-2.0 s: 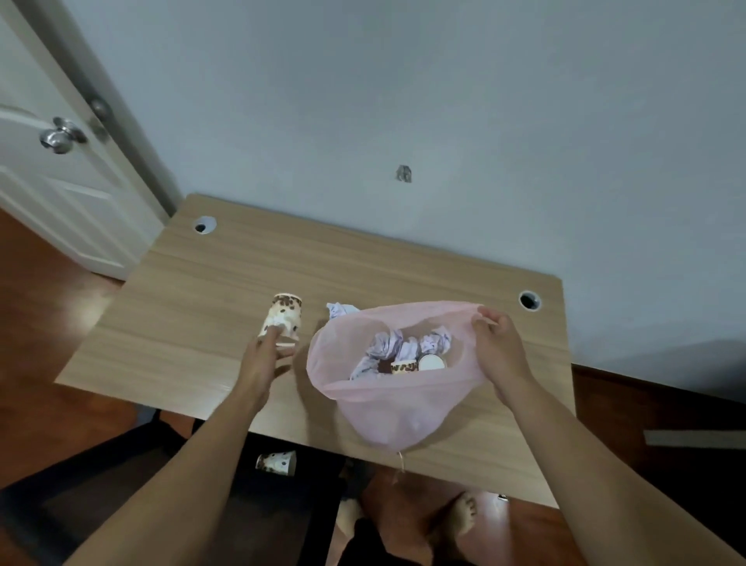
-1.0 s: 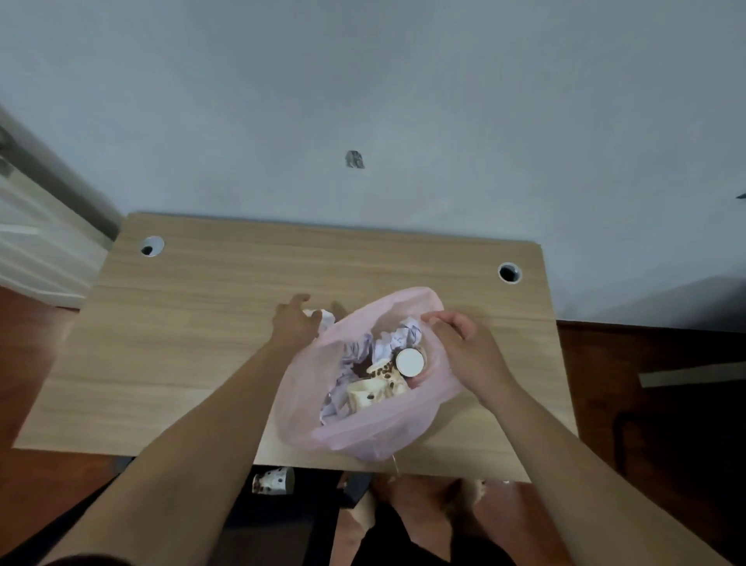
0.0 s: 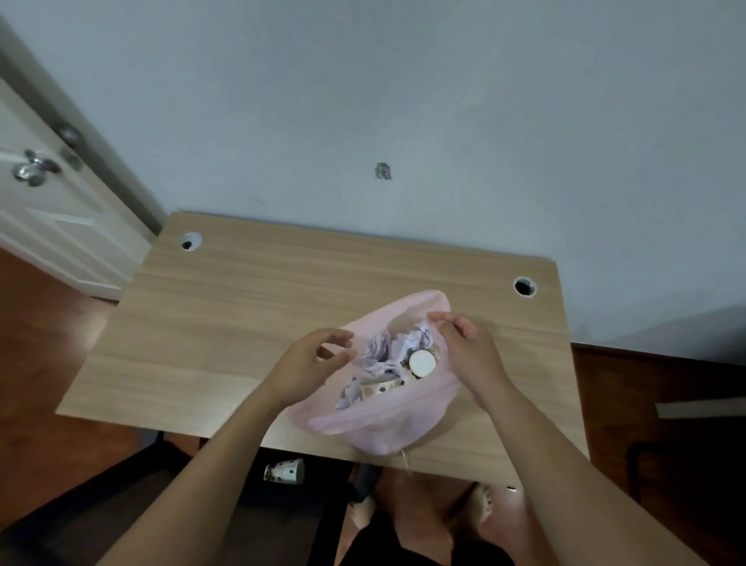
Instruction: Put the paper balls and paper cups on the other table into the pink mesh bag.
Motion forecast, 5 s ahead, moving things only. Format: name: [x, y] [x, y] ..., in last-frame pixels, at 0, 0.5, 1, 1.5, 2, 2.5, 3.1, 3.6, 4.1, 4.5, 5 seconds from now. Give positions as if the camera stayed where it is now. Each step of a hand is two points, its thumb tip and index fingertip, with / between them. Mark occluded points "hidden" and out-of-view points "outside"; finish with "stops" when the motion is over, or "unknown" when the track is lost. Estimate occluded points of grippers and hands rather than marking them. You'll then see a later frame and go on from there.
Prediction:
pink mesh bag: [382, 376] [391, 375] [391, 375] [391, 375] [391, 375] [391, 375] [391, 375] [391, 375] [398, 370] [264, 409] [183, 501]
black office chair: [221, 508] [221, 508] [235, 503] [225, 493] [182, 546] outside outside outside stops
left hand: [353, 352]/[352, 337] [251, 430]/[255, 426] outside outside outside outside outside [185, 469]/[204, 465] [302, 388]/[311, 382] [121, 475]/[169, 455] outside
right hand: [440, 325]/[426, 317] [425, 380]/[434, 345] outside outside outside outside outside [336, 325]/[334, 318] [422, 315]/[437, 327] [283, 338]/[288, 348] [175, 424]/[206, 425]

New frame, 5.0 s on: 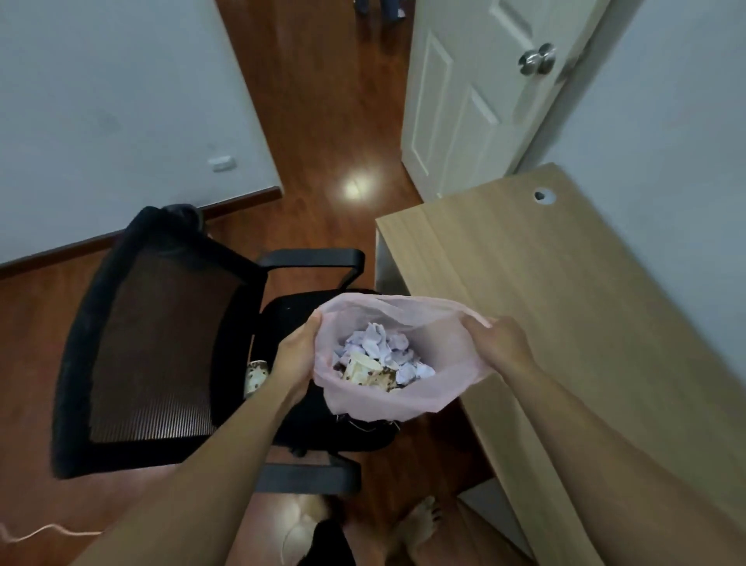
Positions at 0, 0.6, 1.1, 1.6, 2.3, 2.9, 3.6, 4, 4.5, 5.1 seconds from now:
pink mesh bag: [399, 356] [383, 370] [376, 374] [374, 375] [372, 375] [378, 376] [392, 375] [377, 361] [397, 328] [561, 321]
patterned paper cup: [255, 378] [255, 378] [255, 378] hidden hidden [255, 371] [373, 338] [403, 343] [395, 321] [615, 336]
crumpled paper ball: [319, 361] [319, 361] [319, 361] [309, 308] hidden hidden hidden hidden hidden hidden
left hand: [324, 310]/[340, 326] [318, 351]/[330, 363] [325, 363]/[316, 354] [314, 317]/[310, 313] [310, 326]/[305, 306] [288, 374]/[279, 345] [382, 338]/[361, 308] [329, 336]/[319, 356] [326, 263]/[338, 291] [522, 254]/[520, 257]
right hand: [462, 314]/[469, 336] [439, 301]/[446, 302] [438, 302]/[441, 304] [437, 300]/[441, 303] [437, 297]/[441, 302] [438, 300]/[444, 301] [438, 300]/[442, 302] [435, 298]/[438, 300] [495, 288]/[496, 319] outside/[729, 324]

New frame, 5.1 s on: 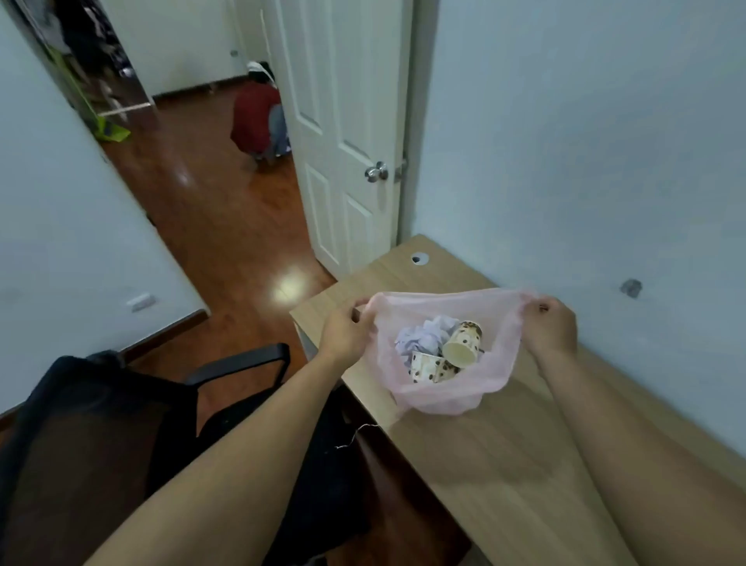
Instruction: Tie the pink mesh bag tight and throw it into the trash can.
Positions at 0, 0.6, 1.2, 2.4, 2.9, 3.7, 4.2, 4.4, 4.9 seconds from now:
pink mesh bag: [445, 348] [455, 356] [455, 356] [455, 356] [455, 356] [455, 356] [448, 356] [450, 358] [478, 324]
black office chair: [181, 467] [181, 467] [194, 473] [295, 469] [361, 467] [387, 464] stops
left hand: [374, 304]/[376, 307] [215, 364]/[233, 358] outside/[49, 393] [169, 434]/[186, 403] [274, 442]/[293, 410] [401, 290]/[388, 311] [464, 300]/[453, 290] [456, 308]/[448, 301] [419, 233]/[420, 242]
right hand: [528, 299]/[520, 312] [431, 406]/[436, 397] outside/[64, 475] [175, 543]/[229, 523] [338, 527]/[359, 511] [485, 396]/[479, 409] [499, 320]/[519, 354] [501, 338]/[503, 349] [617, 375]/[599, 379]

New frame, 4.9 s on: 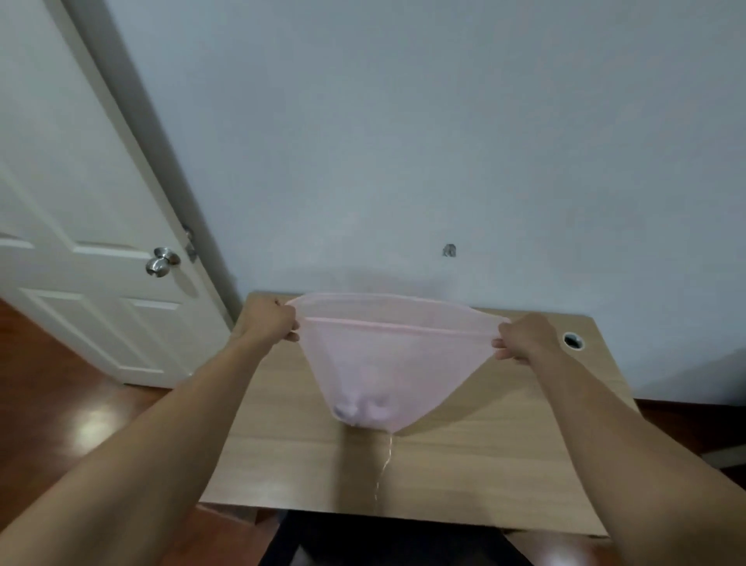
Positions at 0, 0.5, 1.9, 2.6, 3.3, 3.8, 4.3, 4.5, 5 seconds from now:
pink mesh bag: [390, 359] [395, 362] [432, 381] [419, 390] [432, 386] [417, 400] [414, 378] [413, 386] [422, 418]
left hand: [284, 315]/[291, 323] [291, 315]/[308, 304] [328, 300]/[338, 306] [461, 321]/[452, 307] [445, 304]/[446, 302] [350, 256]/[394, 264] [391, 284]/[419, 291] [376, 277]/[388, 299] [399, 305]/[419, 322]
right hand: [508, 333]/[501, 344] [521, 314]/[498, 310] [533, 277]/[546, 299] [451, 267]/[455, 298] [488, 265]/[451, 273] [397, 325]/[403, 321] [413, 297]/[406, 308] [471, 273]/[451, 301] [470, 271]/[423, 309]

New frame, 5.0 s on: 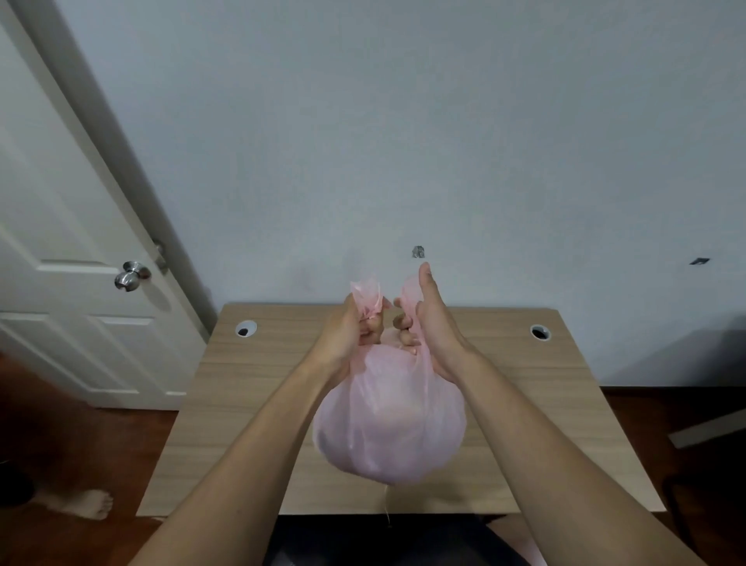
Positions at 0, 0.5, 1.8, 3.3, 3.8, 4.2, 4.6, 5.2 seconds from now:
pink mesh bag: [389, 406] [381, 425] [368, 416] [349, 394] [347, 397] [354, 388] [346, 393] [325, 350]
left hand: [362, 300]/[381, 315] [370, 332]/[384, 340] [372, 313]/[371, 333] [328, 343]/[335, 345] [333, 342]/[344, 340] [333, 344]/[341, 352] [309, 343]/[317, 349] [308, 294]/[308, 291]
right hand: [424, 264]/[386, 303] [363, 313]/[375, 355] [375, 369]/[385, 365] [374, 325]/[360, 358] [353, 343]/[346, 336] [354, 346]/[353, 343] [366, 356]/[359, 358] [349, 288]/[342, 291]

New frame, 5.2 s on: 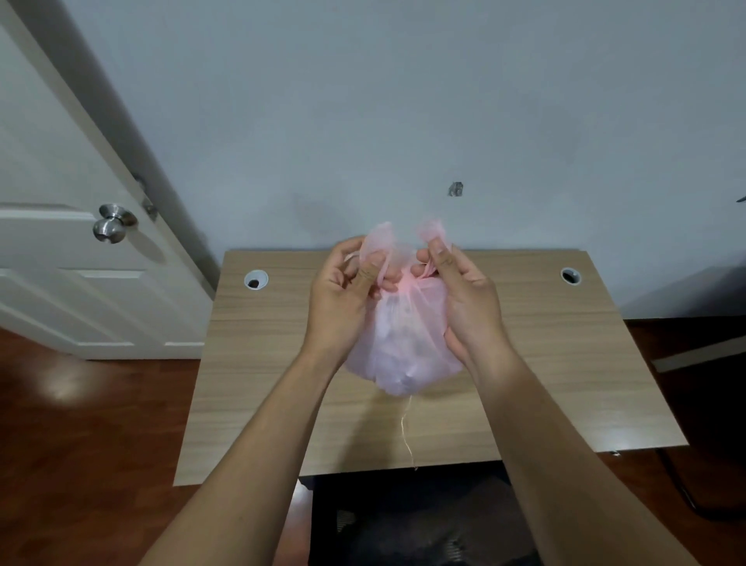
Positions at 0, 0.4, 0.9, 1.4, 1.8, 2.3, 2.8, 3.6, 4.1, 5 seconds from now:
pink mesh bag: [403, 327] [398, 356] [399, 370] [409, 371] [385, 379] [386, 372] [391, 417] [385, 416] [381, 402] [354, 422]
left hand: [378, 256]/[375, 251] [384, 282]/[387, 278] [388, 292]/[381, 294] [386, 301]/[394, 299] [397, 296]/[394, 299] [390, 303]/[390, 306] [378, 330]/[373, 336] [373, 344]/[371, 351] [349, 365]/[346, 373] [334, 421]/[329, 408]
right hand: [430, 249]/[420, 251] [401, 275]/[404, 279] [388, 300]/[384, 297] [408, 286]/[417, 296] [409, 294]/[401, 318] [397, 348]/[387, 342] [382, 355]/[391, 357] [381, 373]/[395, 373] [404, 371]/[412, 398] [362, 374]/[348, 390]

